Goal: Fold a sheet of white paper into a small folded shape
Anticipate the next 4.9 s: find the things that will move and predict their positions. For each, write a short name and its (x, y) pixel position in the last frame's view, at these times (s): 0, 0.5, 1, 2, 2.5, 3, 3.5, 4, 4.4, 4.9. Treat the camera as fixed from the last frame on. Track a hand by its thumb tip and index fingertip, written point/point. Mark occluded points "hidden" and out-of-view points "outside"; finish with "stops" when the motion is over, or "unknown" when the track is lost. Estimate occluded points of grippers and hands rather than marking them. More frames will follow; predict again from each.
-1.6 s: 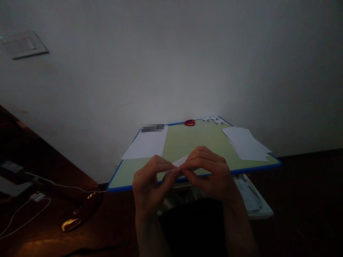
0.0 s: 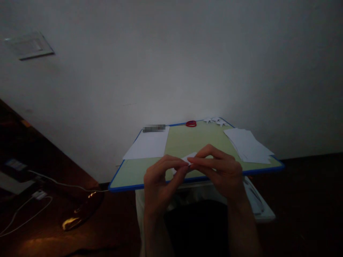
folded white paper: (187, 161) (190, 173) (192, 170) (193, 166) (190, 167) (192, 170) (192, 175) (194, 171) (191, 161) (190, 161)
left hand: (186, 167)/(190, 167) (188, 167)/(189, 168) (188, 164)/(187, 167) (185, 172)/(187, 168) (187, 170)/(189, 170) (189, 170)/(192, 169) (189, 171)/(190, 175) (186, 170)/(189, 172) (178, 155)/(177, 156) (184, 165)/(181, 151)
right hand: (192, 165)/(187, 159) (191, 163)/(187, 161) (195, 156)/(191, 156) (207, 155)/(207, 157) (194, 169)/(192, 164) (193, 167)/(195, 169) (195, 168)/(196, 171) (211, 159)/(211, 161) (201, 159)/(204, 137) (194, 165)/(193, 146)

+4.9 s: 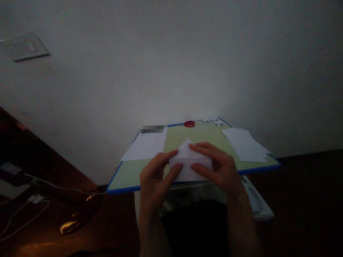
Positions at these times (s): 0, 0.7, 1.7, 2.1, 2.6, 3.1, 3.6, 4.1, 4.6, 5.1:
folded white paper: (187, 162) (185, 161) (185, 169) (180, 169) (181, 169) (180, 164) (179, 166) (179, 159) (177, 159) (182, 161)
left hand: (181, 166)/(178, 152) (181, 167)/(180, 165) (187, 175)/(192, 169) (179, 173)/(186, 171) (183, 176)/(187, 171) (187, 182)/(187, 181) (179, 178)/(182, 183) (175, 175)/(175, 173) (169, 174)/(170, 173) (175, 165)/(174, 158)
right hand: (191, 165)/(189, 147) (189, 167)/(185, 164) (195, 166)/(195, 169) (192, 179)/(194, 174) (195, 172)/(193, 173) (194, 170)/(191, 171) (191, 176)/(189, 176) (196, 166)/(192, 165) (198, 165)/(199, 164) (197, 158)/(196, 157)

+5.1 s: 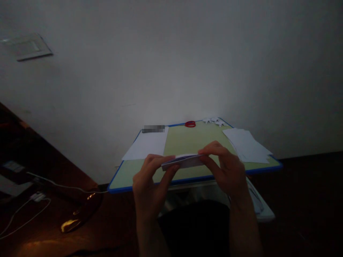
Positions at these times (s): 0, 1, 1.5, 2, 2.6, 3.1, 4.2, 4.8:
folded white paper: (183, 161) (185, 160) (190, 167) (191, 166) (189, 170) (181, 160) (179, 152) (185, 158)
left hand: (176, 164)/(176, 157) (171, 159)/(174, 165) (180, 162)/(184, 165) (184, 163)/(190, 160) (186, 163)/(185, 167) (173, 157)/(160, 152) (171, 159)/(148, 143) (180, 165)/(175, 160)
right hand: (199, 158)/(198, 156) (198, 156)/(198, 144) (189, 162)/(192, 136) (193, 157)/(192, 158) (190, 158)/(188, 148) (191, 165)/(191, 145) (197, 157)/(200, 133) (198, 152)/(198, 137)

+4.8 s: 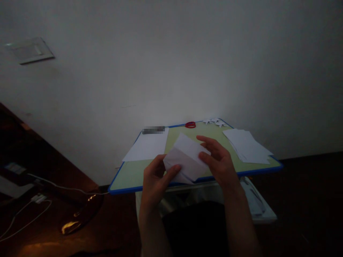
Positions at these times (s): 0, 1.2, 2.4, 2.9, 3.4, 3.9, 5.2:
folded white paper: (185, 158) (188, 173) (190, 183) (190, 176) (179, 154) (177, 155) (185, 160)
left hand: (180, 166)/(175, 161) (184, 167)/(182, 163) (185, 169)/(187, 160) (185, 165)/(188, 162) (165, 153)/(161, 143) (157, 156)/(162, 149) (181, 157)/(185, 146)
right hand: (198, 153)/(198, 138) (189, 162)/(192, 160) (190, 163)/(188, 163) (193, 162)/(185, 159) (186, 179)/(192, 136) (188, 162)/(186, 142) (188, 146)/(183, 136)

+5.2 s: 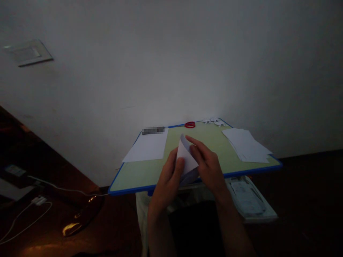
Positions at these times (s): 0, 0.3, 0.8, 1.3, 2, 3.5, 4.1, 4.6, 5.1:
folded white paper: (186, 161) (181, 158) (171, 155) (175, 157) (177, 155) (179, 164) (178, 164) (181, 165) (180, 165)
left hand: (183, 157)/(186, 146) (177, 153)/(176, 146) (156, 149)/(161, 145) (168, 153)/(167, 148) (171, 152)/(175, 151) (184, 169)/(175, 147) (191, 165)/(176, 151) (179, 161)/(172, 145) (178, 155)/(172, 150)
right hand: (189, 146)/(184, 137) (209, 147)/(189, 134) (190, 193)/(189, 140) (186, 159)/(182, 150) (187, 154)/(185, 146) (189, 162)/(188, 157) (188, 166)/(183, 160) (190, 163)/(187, 156) (187, 163)/(185, 158)

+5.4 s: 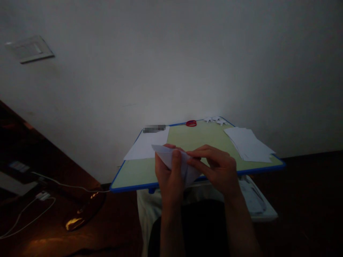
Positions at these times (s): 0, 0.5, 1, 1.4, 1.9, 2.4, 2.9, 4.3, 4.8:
left hand: (176, 149)/(173, 149) (181, 152)/(174, 148) (179, 157)/(174, 151) (172, 156)/(174, 150) (155, 153)/(165, 153) (155, 152)/(162, 149) (163, 156)/(161, 150) (153, 154)/(157, 153) (148, 156)/(152, 152)
right hand: (187, 162)/(185, 156) (189, 157)/(187, 153) (192, 157)/(190, 151) (193, 155)/(191, 154) (190, 160)/(188, 159) (192, 158)/(191, 157) (194, 157)/(193, 156) (192, 160)/(192, 161) (189, 162)/(188, 162)

